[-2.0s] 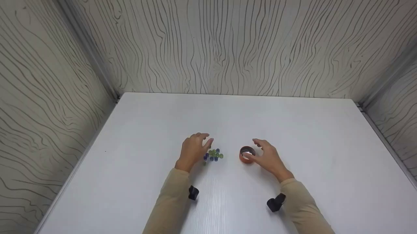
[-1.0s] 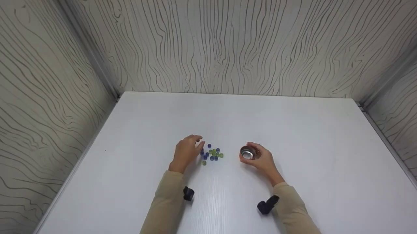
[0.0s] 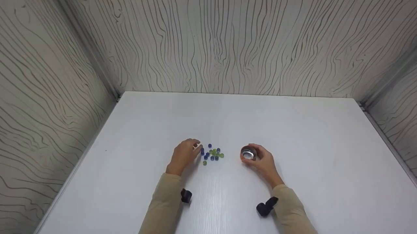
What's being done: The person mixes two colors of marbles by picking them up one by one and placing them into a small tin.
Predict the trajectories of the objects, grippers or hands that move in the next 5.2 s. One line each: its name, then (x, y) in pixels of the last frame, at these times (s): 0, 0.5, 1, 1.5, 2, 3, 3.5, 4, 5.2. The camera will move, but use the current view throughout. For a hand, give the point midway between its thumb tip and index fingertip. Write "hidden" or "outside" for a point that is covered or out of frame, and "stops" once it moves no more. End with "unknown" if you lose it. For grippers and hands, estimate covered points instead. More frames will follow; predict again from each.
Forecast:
green glass marble: (205, 163) (205, 163) (205, 163) (205, 163) (205, 163) (205, 163) (205, 162) (207, 160) (220, 154)
left hand: (205, 151) (205, 159) (207, 163) (208, 167) (208, 169) (209, 167) (209, 167) (211, 167) (224, 160)

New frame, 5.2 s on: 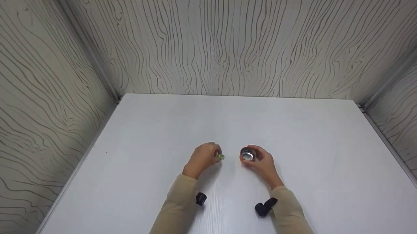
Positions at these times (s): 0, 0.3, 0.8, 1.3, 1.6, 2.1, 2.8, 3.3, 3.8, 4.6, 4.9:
green glass marble: (221, 156) (224, 154) (230, 154) (236, 155) (240, 155) (243, 154) (242, 154) hidden hidden hidden hidden
left hand: (225, 162) (228, 160) (234, 159) (241, 160) (244, 160) (247, 159) (247, 159) (242, 159) (242, 159) (234, 155) (231, 153)

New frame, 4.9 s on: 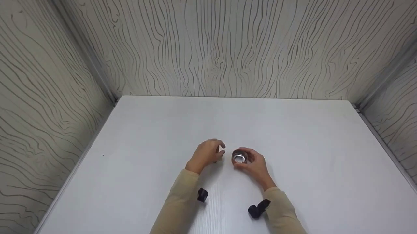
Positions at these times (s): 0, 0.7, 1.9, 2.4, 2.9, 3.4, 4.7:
blue glass marble: (208, 149) (208, 149) (208, 149) (208, 149) (208, 149) (207, 149) (217, 149)
left hand: (229, 155) (216, 151) (212, 152) (213, 153) (214, 155) (213, 155) (222, 154)

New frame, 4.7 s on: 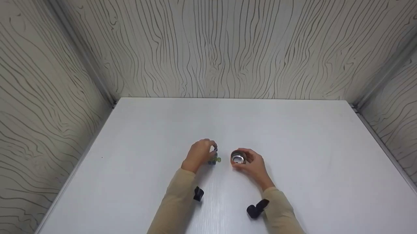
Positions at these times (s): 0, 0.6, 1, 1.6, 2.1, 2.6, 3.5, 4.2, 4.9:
blue glass marble: (216, 150) (222, 153) (227, 155) (231, 155) (233, 155) (235, 157) (239, 162) hidden hidden
left hand: (221, 155) (227, 158) (231, 160) (236, 161) (238, 163) (239, 163) (236, 161) (228, 158) (225, 158)

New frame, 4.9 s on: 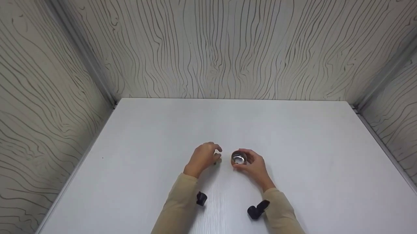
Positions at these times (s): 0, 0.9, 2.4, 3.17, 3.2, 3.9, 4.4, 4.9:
green glass marble: (220, 161) (220, 161) (220, 159) (222, 158) (223, 159) (229, 158) (233, 157) (235, 156)
left hand: (226, 159) (225, 163) (225, 163) (227, 163) (228, 163) (234, 162) (237, 162) (239, 163)

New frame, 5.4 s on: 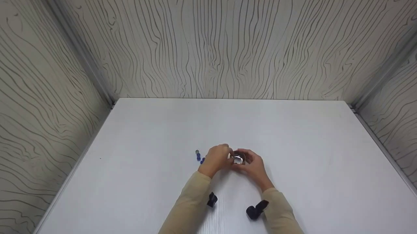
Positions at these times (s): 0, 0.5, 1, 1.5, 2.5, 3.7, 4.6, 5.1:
left hand: (237, 162) (236, 161) (234, 160) (232, 160) (227, 161) (221, 158) stops

